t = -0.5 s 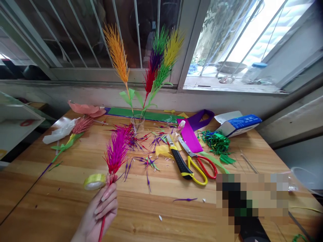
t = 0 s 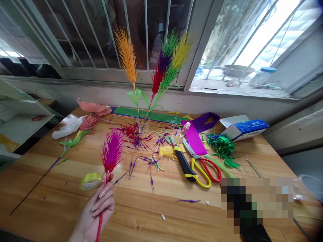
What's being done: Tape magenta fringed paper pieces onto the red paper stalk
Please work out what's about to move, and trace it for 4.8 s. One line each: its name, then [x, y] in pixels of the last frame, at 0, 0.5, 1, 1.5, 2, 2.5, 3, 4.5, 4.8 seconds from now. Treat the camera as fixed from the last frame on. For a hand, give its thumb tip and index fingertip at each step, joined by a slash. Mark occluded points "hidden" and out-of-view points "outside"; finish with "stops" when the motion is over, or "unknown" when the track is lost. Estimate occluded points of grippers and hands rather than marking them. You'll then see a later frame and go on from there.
magenta fringed paper flower on red stalk: [109, 168] [104, 170] [101, 175] [110, 177] [110, 180] [110, 180] [107, 178] [102, 182] [100, 182]
yellowish tape roll: [91, 182] [87, 182] [82, 188] [90, 191] [91, 193] [91, 194] [89, 196] [99, 213] [107, 207]
thin twisted red paper piece: hidden hidden hidden hidden hidden [124, 184] [110, 183] hidden hidden
left hand: [106, 186]/[107, 175] [102, 187]/[101, 178] [97, 193]/[97, 185] [104, 190]/[109, 191] [106, 192]/[110, 194] [105, 191]/[111, 195] [100, 192]/[107, 203] [92, 194]/[99, 204] [89, 195]/[99, 201]

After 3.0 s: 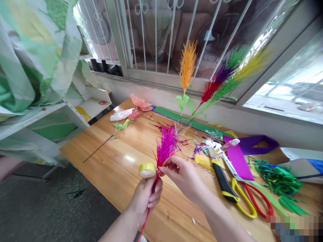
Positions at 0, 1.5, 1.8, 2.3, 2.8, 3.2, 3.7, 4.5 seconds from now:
magenta fringed paper flower on red stalk: [161, 163] [159, 164] [158, 163] [157, 161] [156, 164] [151, 161] [147, 160] [143, 160]
yellowish tape roll: [147, 171] [163, 185] [166, 184] [163, 181] [169, 187] [160, 184] [155, 183] [150, 178]
left hand: [158, 171]/[160, 182] [155, 169]/[155, 180] [152, 169]/[155, 178] [152, 171]/[153, 174] [151, 175]/[154, 178] [148, 169]/[151, 174] [144, 167]/[146, 174] [137, 166]/[143, 176]
right hand: [162, 167]/[164, 172] [168, 192]/[163, 185] [168, 193]/[166, 182] [166, 192]/[165, 180] [172, 197]/[173, 189] [160, 193]/[162, 186] [157, 192]/[158, 186] [151, 185]/[152, 179]

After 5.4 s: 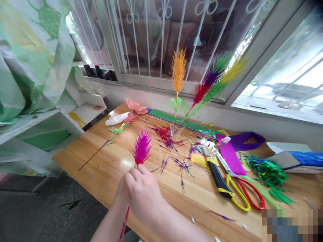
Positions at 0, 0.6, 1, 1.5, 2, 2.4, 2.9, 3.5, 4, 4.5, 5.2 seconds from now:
magenta fringed paper flower on red stalk: [140, 160] [138, 161] [141, 161] [144, 161] [148, 163] [148, 163] [147, 165] [151, 164] [167, 168] [175, 170] [181, 179]
yellowish tape roll: [132, 173] [123, 169] [129, 169] [131, 168] [135, 169] [136, 170] [134, 169] [141, 164] [157, 166] [166, 168] [170, 174]
thin twisted red paper piece: hidden hidden hidden [177, 152] [179, 162] [173, 177] [168, 161] [164, 169] [179, 182] [186, 185] [195, 200]
left hand: [140, 169]/[141, 174] [134, 172]/[131, 172] [139, 172]/[139, 170] [141, 172]/[140, 171] [144, 171]/[146, 172] [146, 173]/[147, 172] [145, 171]/[148, 173] [161, 177]/[156, 175] [174, 185]/[169, 180] [182, 188]/[177, 183] [190, 200]/[184, 193]
right hand: [127, 182]/[126, 190] [142, 165]/[139, 162] [173, 138]/[174, 136] [177, 151]/[177, 151] [185, 164]/[178, 153] [171, 174]/[171, 174] [167, 167]/[171, 160] [164, 172]/[169, 168] outside outside [202, 187]/[209, 205]

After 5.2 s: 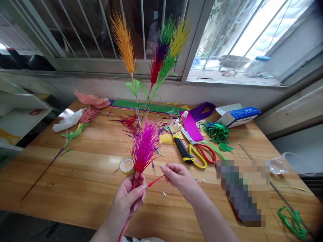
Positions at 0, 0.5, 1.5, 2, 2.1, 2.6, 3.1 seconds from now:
magenta fringed paper flower on red stalk: [139, 167] [139, 168] [136, 165] [126, 164] [124, 164] [111, 166] [113, 167]
yellowish tape roll: [127, 165] [126, 166] [123, 166] [113, 165] [110, 166] [96, 169] [98, 169]
thin twisted red paper piece: [154, 182] [155, 183] [150, 182] [143, 178] [141, 178] [135, 178] [123, 179]
left hand: [147, 184]/[145, 178] [146, 185]/[144, 179] [144, 184]/[141, 177] [133, 181]/[132, 174] [131, 181]/[130, 174] [117, 183]/[117, 177] [119, 179]/[121, 178]
right hand: [160, 166]/[169, 179] [167, 162]/[168, 176] [161, 174]/[158, 180] [159, 156]/[155, 175] [151, 162]/[153, 183] [144, 169]/[147, 173] [124, 172]/[129, 177]

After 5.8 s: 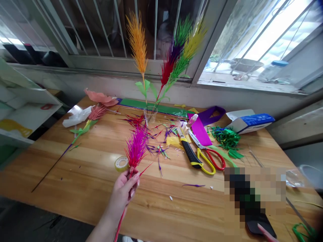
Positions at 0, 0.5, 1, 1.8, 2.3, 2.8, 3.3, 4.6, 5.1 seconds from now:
magenta fringed paper flower on red stalk: [133, 163] [130, 165] [134, 168] [131, 163] [129, 164] [132, 164] [123, 166] [124, 166] [126, 166]
yellowish tape roll: [122, 163] [119, 166] [122, 168] [119, 164] [118, 165] [119, 165] [110, 168] [110, 172] [112, 173]
thin twisted red paper piece: [144, 171] [141, 173] [146, 176] [142, 170] [140, 171] [142, 173] [130, 177] [124, 175] [127, 175]
left hand: [141, 173]/[138, 173] [138, 175]/[135, 174] [140, 179]/[139, 178] [137, 173]/[135, 173] [135, 173]/[133, 172] [137, 175]/[136, 174] [126, 178]/[128, 177] [122, 176]/[131, 180] [123, 175]/[127, 201]

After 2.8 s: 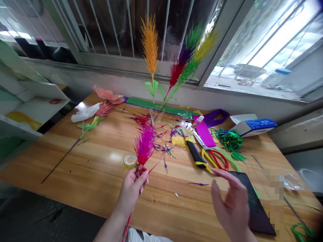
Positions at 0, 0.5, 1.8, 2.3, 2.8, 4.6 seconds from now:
yellowish tape roll: [130, 160] [124, 162] [125, 165] [127, 167] [126, 165] [126, 189]
thin twisted red paper piece: [152, 169] [144, 172] [140, 169] [141, 169] [138, 167] hidden
left hand: [148, 171]/[146, 170] [140, 172]/[141, 171] [138, 170]/[145, 174] [138, 169]/[142, 193] [136, 170]/[141, 192] unknown
right hand: [205, 179]/[210, 169] [146, 165]/[147, 169] [141, 163]/[143, 166] [142, 164]/[144, 163] [141, 162]/[144, 160] [116, 189]/[116, 185]

